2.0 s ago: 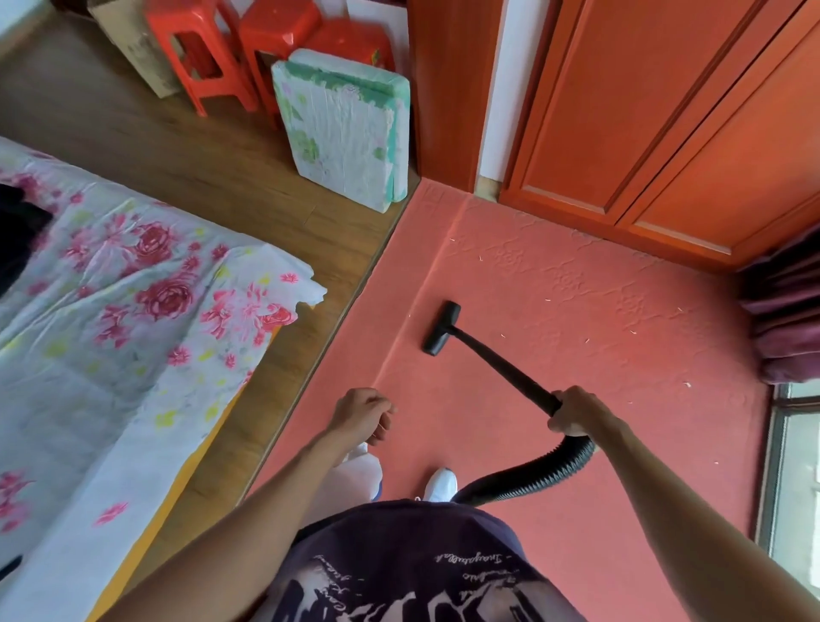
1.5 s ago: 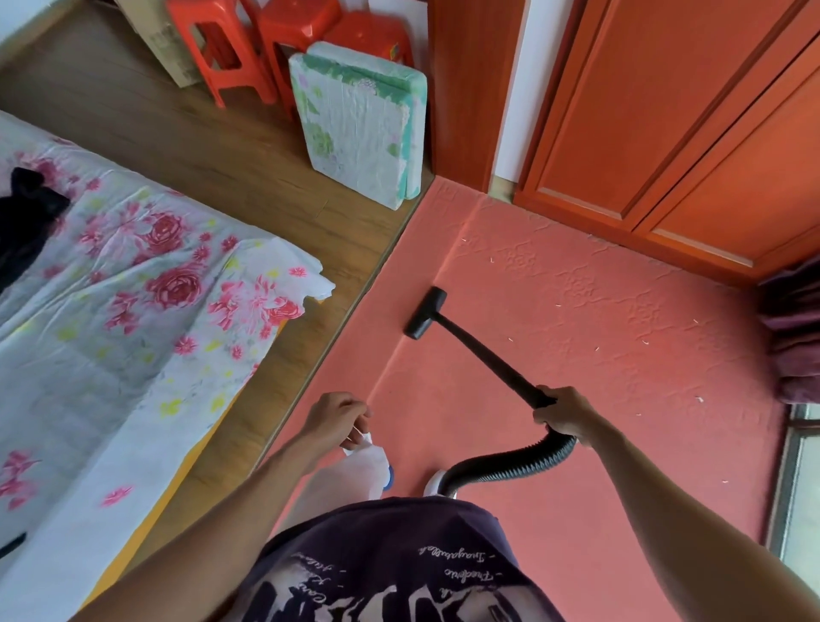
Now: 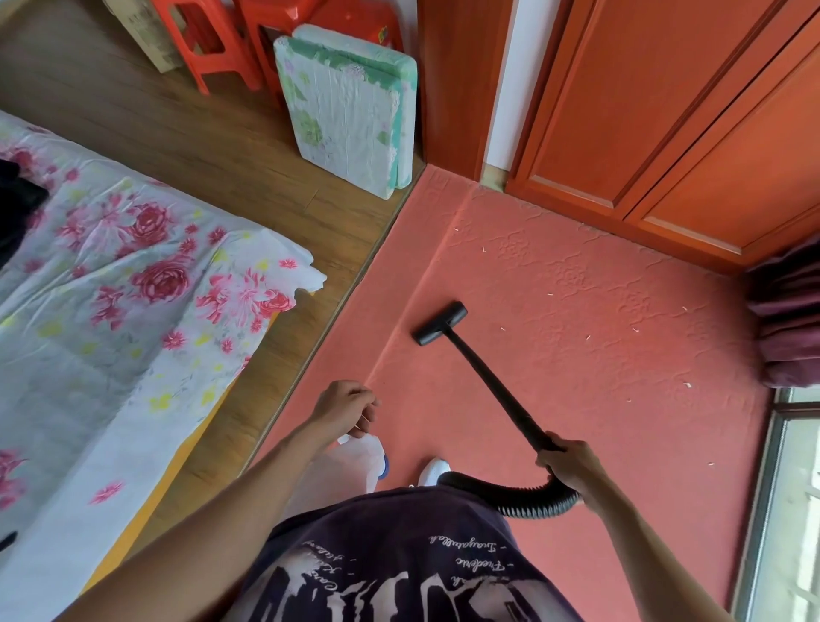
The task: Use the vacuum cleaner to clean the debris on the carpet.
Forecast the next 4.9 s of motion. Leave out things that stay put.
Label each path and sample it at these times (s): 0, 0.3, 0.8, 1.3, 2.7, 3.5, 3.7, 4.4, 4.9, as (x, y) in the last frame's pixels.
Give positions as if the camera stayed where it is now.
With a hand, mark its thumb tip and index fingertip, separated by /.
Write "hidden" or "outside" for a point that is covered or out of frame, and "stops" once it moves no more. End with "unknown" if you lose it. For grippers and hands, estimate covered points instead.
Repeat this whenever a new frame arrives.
black vacuum cleaner wand with floor nozzle and hose: (497, 387) (479, 382) (454, 394) (427, 399) (455, 340) (456, 349) (434, 372) (274, 434) (217, 482)
left hand: (368, 400)/(376, 409) (373, 400)/(382, 409) (367, 388)/(374, 398) (336, 360)/(340, 371) (276, 374)/(281, 383) (320, 346)/(327, 356) (302, 326)/(306, 335) (217, 361)/(216, 369) (132, 468)/(130, 479)
right hand: (537, 463)/(534, 441) (503, 452)/(505, 438) (456, 448)/(457, 453) (436, 447)/(426, 449) (443, 371)/(440, 380) (428, 386)/(425, 400) (409, 424)/(403, 436) (227, 493)/(209, 504) (205, 556)/(184, 572)

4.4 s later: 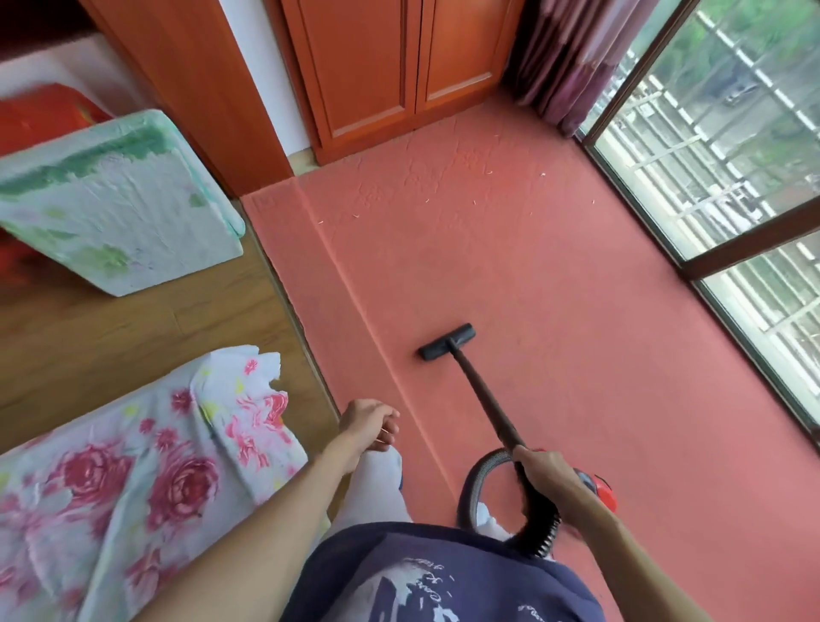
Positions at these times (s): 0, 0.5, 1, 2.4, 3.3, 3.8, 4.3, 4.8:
black vacuum cleaner wand with floor nozzle and hose: (487, 399) (496, 471) (526, 487) (455, 381) (534, 240) (567, 172) (575, 131) (598, 151)
left hand: (388, 416)/(397, 420) (447, 540)/(460, 543) (424, 576)/(436, 578) (372, 397)/(383, 400) (427, 243)/(438, 249) (471, 171)/(480, 176) (473, 88)/(480, 95) (501, 73)/(505, 78)
right hand: (518, 458)/(517, 480) (551, 510)/(557, 531) (593, 522)/(601, 549) (505, 418)/(500, 431) (522, 277)/(525, 286) (567, 205)/(568, 208) (576, 169)/(577, 170) (614, 188)/(614, 186)

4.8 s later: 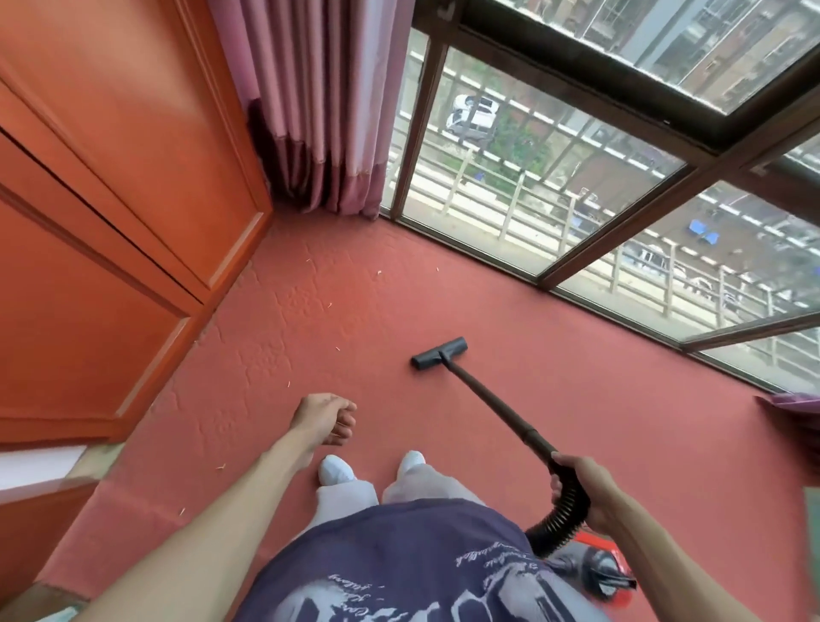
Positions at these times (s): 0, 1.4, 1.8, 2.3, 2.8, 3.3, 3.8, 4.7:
black vacuum cleaner wand with floor nozzle and hose: (497, 405) (533, 290) (519, 282) (520, 397) (545, 371) (545, 315) (533, 276) (538, 249)
left hand: (343, 407)/(353, 411) (457, 248)/(466, 253) (443, 261)/(450, 268) (404, 391)/(411, 398) (465, 388)/(474, 393) (478, 381)/(486, 382) (477, 322)/(483, 323) (520, 284)/(528, 284)
right hand: (552, 463)/(556, 472) (554, 344)/(554, 352) (523, 321)/(524, 332) (522, 469)/(533, 490) (579, 438)/(578, 437) (585, 363)/(589, 360) (586, 313)/(592, 315) (597, 279)/(603, 280)

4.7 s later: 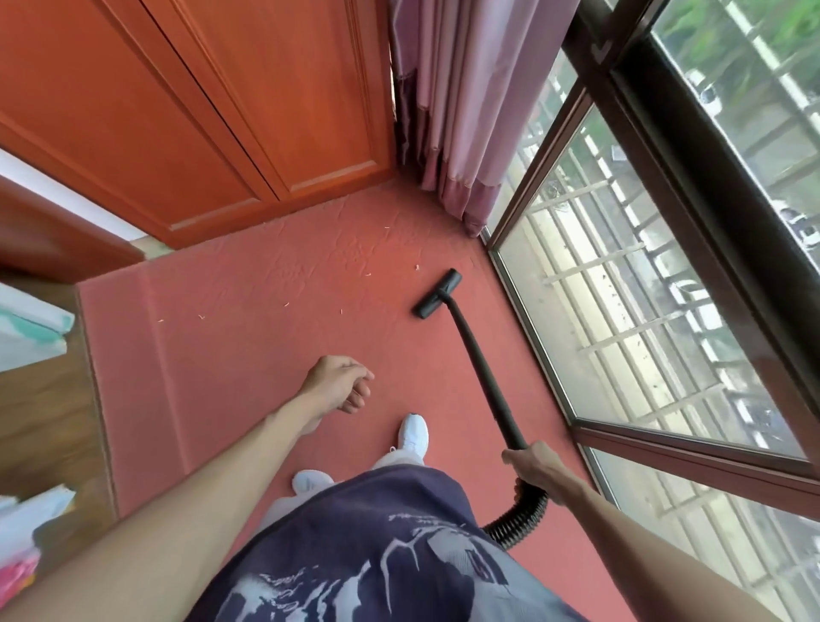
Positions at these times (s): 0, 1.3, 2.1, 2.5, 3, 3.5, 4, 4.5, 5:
black vacuum cleaner wand with floor nozzle and hose: (483, 372) (435, 411) (324, 461) (304, 410) (335, 429) (308, 413) (321, 362) (344, 341) (315, 328)
left hand: (359, 374)/(371, 382) (310, 445)/(319, 452) (155, 508)/(169, 514) (126, 495)/(143, 499) (173, 426)/(182, 433) (133, 421)/(142, 430) (150, 392)/(162, 400) (217, 372)/(227, 381) (156, 366)/(166, 373)
right hand: (507, 462)/(515, 470) (468, 504)/(475, 497) (356, 543)/(367, 556) (338, 483)/(348, 489) (352, 521)/(359, 539) (323, 486)/(310, 514) (342, 422)/(333, 444) (354, 404)/(354, 423) (310, 396)/(319, 412)

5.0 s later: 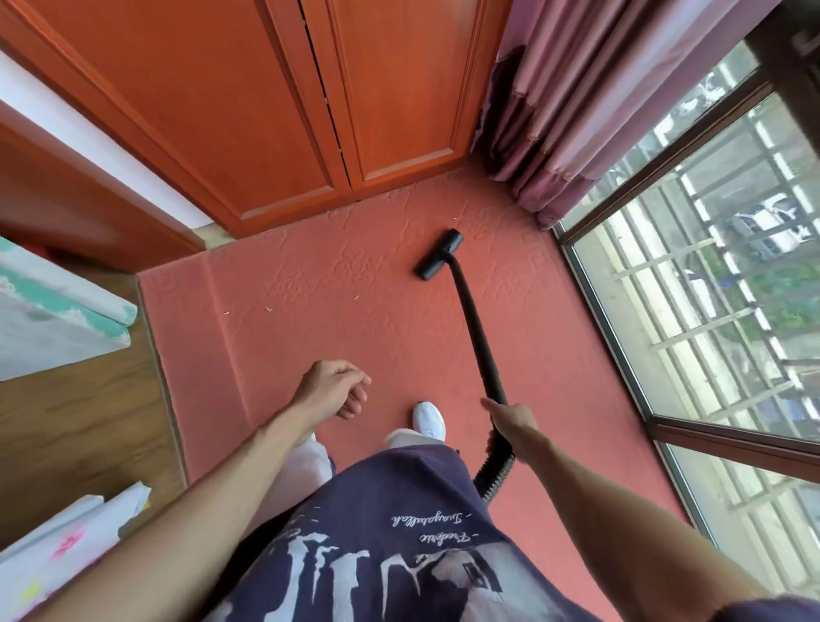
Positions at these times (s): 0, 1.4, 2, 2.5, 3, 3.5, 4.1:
black vacuum cleaner wand with floor nozzle and hose: (477, 333) (342, 434) (353, 442) (307, 499) (174, 533) (106, 614) (120, 582)
left hand: (356, 378)/(367, 386) (211, 509)/(216, 518) (236, 502)/(249, 511) (188, 535)/(202, 546) outside outside outside
right hand: (479, 405)/(491, 421) (366, 515)/(380, 523) (365, 511)/(377, 515) (334, 557)/(343, 562) (188, 589)/(194, 599) outside outside

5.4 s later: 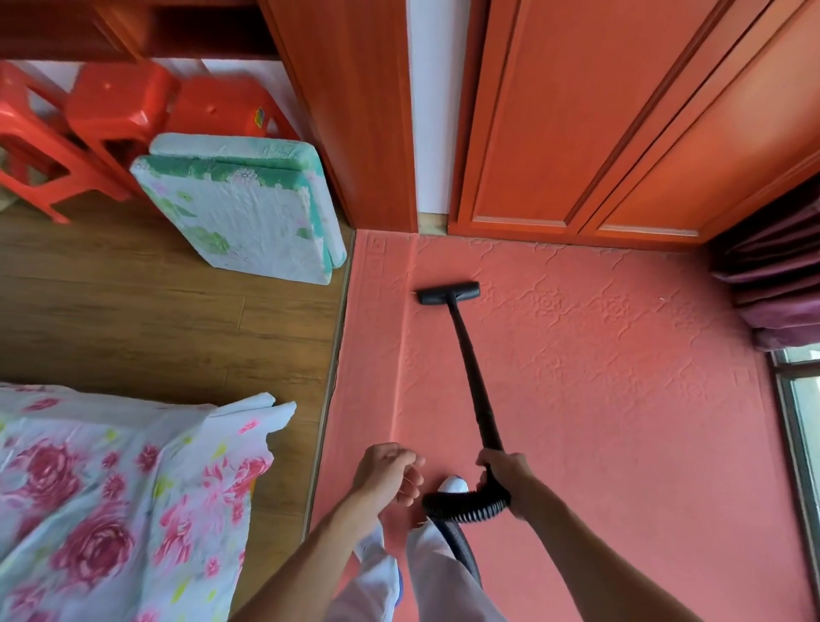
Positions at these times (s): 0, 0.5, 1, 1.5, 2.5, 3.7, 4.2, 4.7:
black vacuum cleaner wand with floor nozzle and hose: (474, 377) (437, 415) (445, 364) (455, 407) (543, 429) (718, 379) (760, 331) (779, 290)
left hand: (409, 461)/(422, 469) (392, 470)/(405, 478) (365, 490)/(377, 498) (370, 495)/(380, 505) (492, 422)/(498, 434) (636, 341)/(640, 351) (724, 316)/(727, 325) (743, 264)/(752, 270)
right hand: (477, 469)/(481, 471) (444, 529)/(449, 541) (433, 444)/(438, 447) (459, 520)/(460, 530) (507, 509)/(511, 512) (669, 427)/(670, 430) (715, 379)/(719, 387) (740, 344)/(745, 350)

